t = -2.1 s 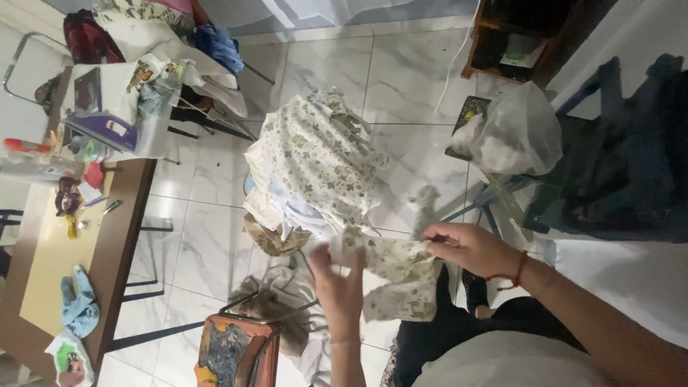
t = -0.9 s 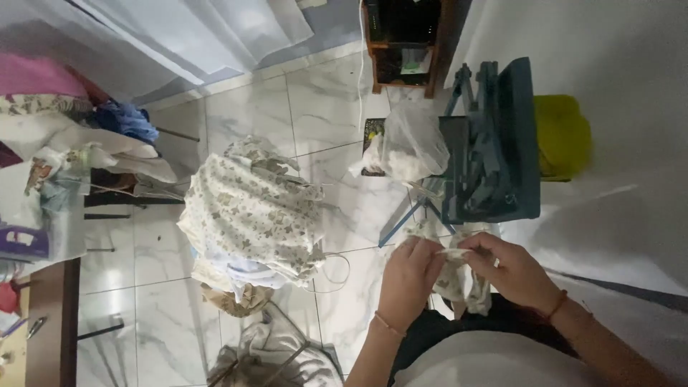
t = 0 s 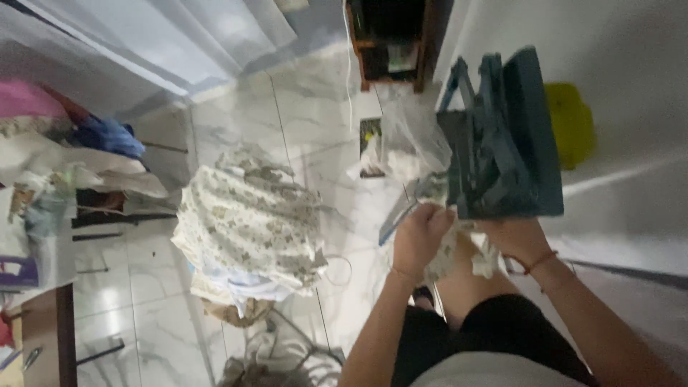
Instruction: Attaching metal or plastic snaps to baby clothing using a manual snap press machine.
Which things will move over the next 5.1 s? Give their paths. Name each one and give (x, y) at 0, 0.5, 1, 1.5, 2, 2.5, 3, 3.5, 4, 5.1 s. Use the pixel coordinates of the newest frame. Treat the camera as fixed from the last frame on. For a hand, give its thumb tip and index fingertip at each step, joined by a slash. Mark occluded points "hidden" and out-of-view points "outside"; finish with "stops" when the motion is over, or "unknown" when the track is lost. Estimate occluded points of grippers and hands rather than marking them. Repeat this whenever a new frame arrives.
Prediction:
small white baby garment with olive print: (449, 249) (451, 253) (466, 255) (501, 251) (491, 260) (494, 262) (495, 261) (495, 263) (492, 264) (482, 261)
left hand: (447, 216)/(444, 222) (449, 218)/(445, 222) (461, 225)/(455, 217) (486, 245)/(478, 252) (487, 255)/(476, 266) (492, 253)/(474, 267) (486, 260)/(470, 275) (486, 263)/(470, 277) (487, 265)/(469, 279) (475, 265)/(457, 279)
right hand: (470, 218)/(468, 222) (459, 222)/(463, 235) (464, 234)/(477, 256) (542, 196)/(535, 205) (510, 160)/(508, 152) (495, 212)/(503, 212) (546, 142)/(546, 147) (535, 155)/(541, 147) (536, 153)/(546, 157) (490, 200)/(500, 195)

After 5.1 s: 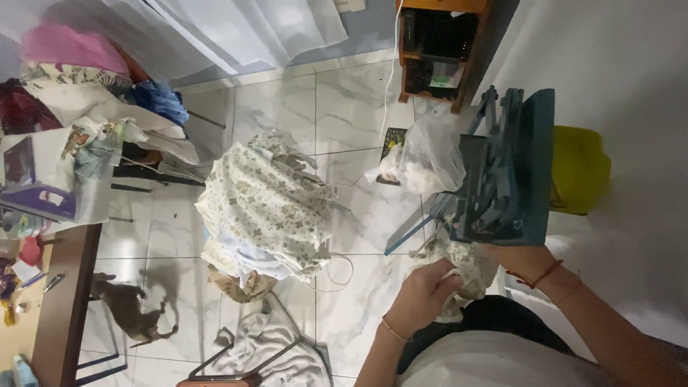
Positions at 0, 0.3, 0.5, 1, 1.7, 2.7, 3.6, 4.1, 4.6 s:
small white baby garment with olive print: (464, 274) (460, 273) (465, 271) (472, 303) (475, 298) (451, 263) (447, 252) (454, 254) (494, 269)
left hand: (457, 277)/(438, 286) (454, 276)/(457, 271) (452, 279)/(458, 270) (438, 287)/(440, 286) (427, 288)/(441, 282) (446, 232)/(446, 239) (445, 228)/(447, 230) (457, 241)/(449, 249) (483, 267)/(466, 275)
right hand: (488, 222)/(499, 219) (484, 244)/(499, 249) (483, 251)/(500, 261) (507, 308)/(500, 300) (520, 312)/(500, 289) (470, 229)/(475, 213) (483, 246)/(492, 243) (477, 244)/(484, 237) (552, 162)/(538, 149)

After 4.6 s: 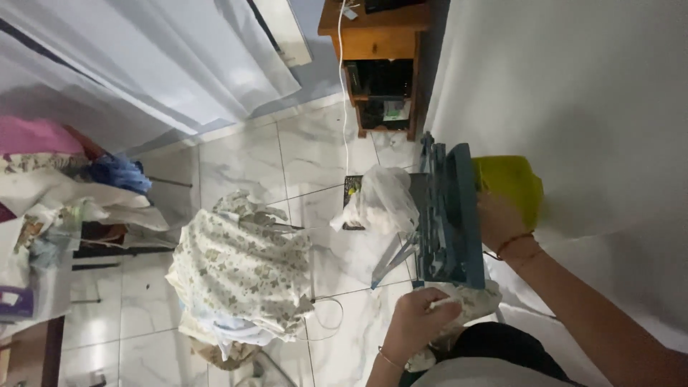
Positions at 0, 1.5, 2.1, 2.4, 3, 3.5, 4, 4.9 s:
small white baby garment with olive print: (464, 305) (464, 310) (450, 317) (449, 316) (442, 332) (429, 326) (432, 322) (435, 301)
left hand: (454, 305)/(441, 316) (455, 317)/(449, 327) (450, 315)/(446, 324) (448, 317)/(441, 328) (436, 346)/(434, 339) (415, 354)/(397, 337) (415, 325)/(411, 324) (423, 272)/(420, 273)
right hand: (496, 194)/(483, 184) (491, 216)/(493, 215) (441, 269)/(449, 249) (438, 276)/(450, 249) (461, 331)/(464, 327) (460, 325)/(464, 325) (458, 325)/(452, 311) (437, 262)/(449, 258)

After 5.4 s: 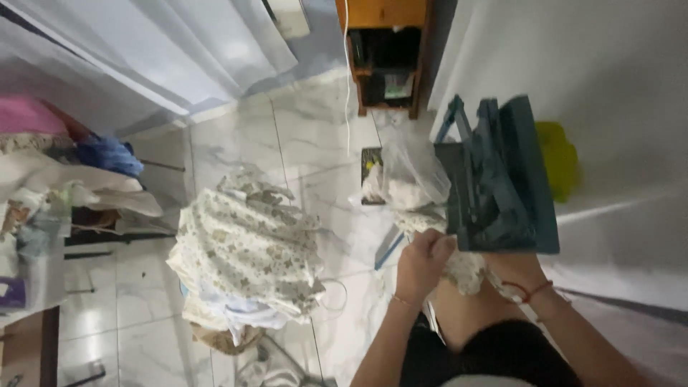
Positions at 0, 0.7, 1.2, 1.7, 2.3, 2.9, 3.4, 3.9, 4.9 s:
small white baby garment with olive print: (460, 263) (460, 263) (482, 291) (504, 293) (473, 273) (489, 281) (498, 275) (485, 277) (456, 277)
left hand: (448, 239)/(444, 243) (444, 240)/(443, 242) (480, 269)/(475, 273) (459, 285)/(471, 279) (492, 300)/(506, 298) (474, 304)/(499, 304) (485, 303)/(508, 302) (473, 300)/(501, 299) (450, 298)/(480, 295)
right hand: (464, 225)/(476, 217) (468, 235)/(476, 218) (492, 261)/(487, 263) (526, 281)/(509, 287) (493, 143)/(498, 144) (493, 144)/(498, 150) (482, 215)/(464, 200) (551, 176)/(559, 182) (494, 236)/(491, 233)

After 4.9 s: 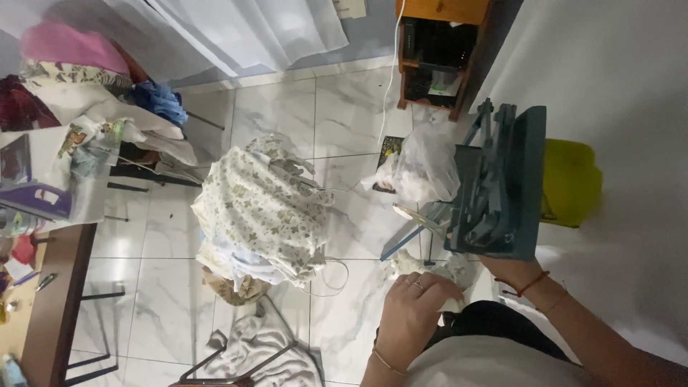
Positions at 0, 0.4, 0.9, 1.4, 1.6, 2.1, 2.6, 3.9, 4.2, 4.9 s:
small white baby garment with olive print: (439, 275) (430, 285) (410, 322) (408, 320) (412, 319) (414, 313) (441, 300) (454, 261) (454, 258) (464, 293)
left hand: (428, 293)/(456, 297) (411, 304)/(438, 303) (398, 321)/(401, 327) (399, 326)/(389, 327) (391, 326)/(388, 324) (403, 323)/(391, 313) (426, 296)/(424, 296) (445, 242)/(442, 243) (445, 244)/(446, 239) (444, 287)/(452, 282)
right hand: (492, 249)/(490, 246) (466, 281)/(460, 275) (428, 317)/(421, 320) (424, 332)/(410, 317) (424, 325)/(416, 314) (426, 316)/(423, 316) (446, 293)/(445, 299) (465, 229)/(473, 241) (468, 239)/(475, 240) (470, 285)/(465, 286)

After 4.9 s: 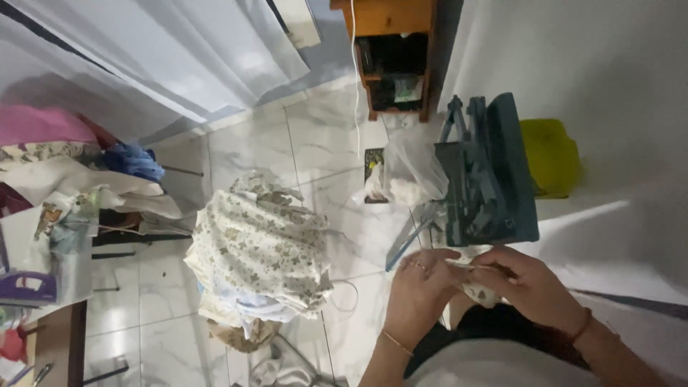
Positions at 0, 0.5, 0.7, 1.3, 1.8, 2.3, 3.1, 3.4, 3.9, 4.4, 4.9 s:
small white baby garment with olive print: (475, 284) (490, 277) (480, 271) (490, 264) (471, 268) (466, 270) (463, 261) (467, 259) (466, 257) (458, 263) (461, 265)
left hand: (455, 282)/(461, 275) (482, 268)/(486, 279) (469, 275)/(481, 258) (462, 270)/(488, 271) (452, 281)/(476, 284) (447, 282)/(469, 283) (441, 275)/(466, 275) (439, 276)/(467, 275) (438, 275)/(464, 275) (433, 278)/(459, 278) (434, 279)/(460, 278)
right hand: (479, 274)/(475, 276) (492, 279)/(478, 278) (486, 288)/(481, 293) (510, 173)/(502, 186) (485, 132)/(498, 136) (496, 153)/(495, 155) (498, 212)/(470, 208) (491, 227)/(476, 211) (520, 181)/(532, 182) (525, 182)/(537, 183) (521, 184)/(529, 179)

